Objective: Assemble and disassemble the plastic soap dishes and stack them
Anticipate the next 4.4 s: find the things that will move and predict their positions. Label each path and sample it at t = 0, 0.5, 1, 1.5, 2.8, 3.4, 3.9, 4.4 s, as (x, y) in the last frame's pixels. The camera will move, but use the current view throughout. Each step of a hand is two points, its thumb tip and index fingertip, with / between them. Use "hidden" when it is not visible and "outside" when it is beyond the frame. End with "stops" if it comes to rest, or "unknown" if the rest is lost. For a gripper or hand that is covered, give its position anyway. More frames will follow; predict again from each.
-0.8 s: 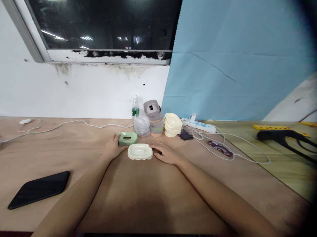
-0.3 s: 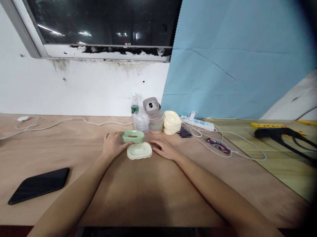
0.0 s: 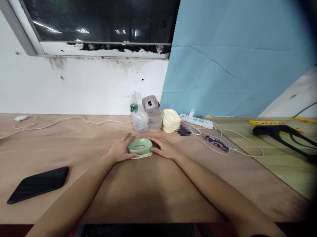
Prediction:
clear soap dish lid with sticker: (140, 118) (140, 118) (140, 118) (139, 121) (140, 140) (142, 143) stops
left hand: (138, 156)/(135, 138) (138, 159)/(139, 138) (138, 160)/(138, 140) (138, 161)/(140, 140) (133, 147)/(126, 152) (135, 153)/(125, 156) (135, 155)/(129, 151) (134, 152)/(127, 150)
right hand: (151, 150)/(147, 138) (151, 151)/(149, 140) (150, 151)/(148, 142) (142, 124)/(141, 117) (150, 140)/(148, 134) (149, 138)/(148, 140) stops

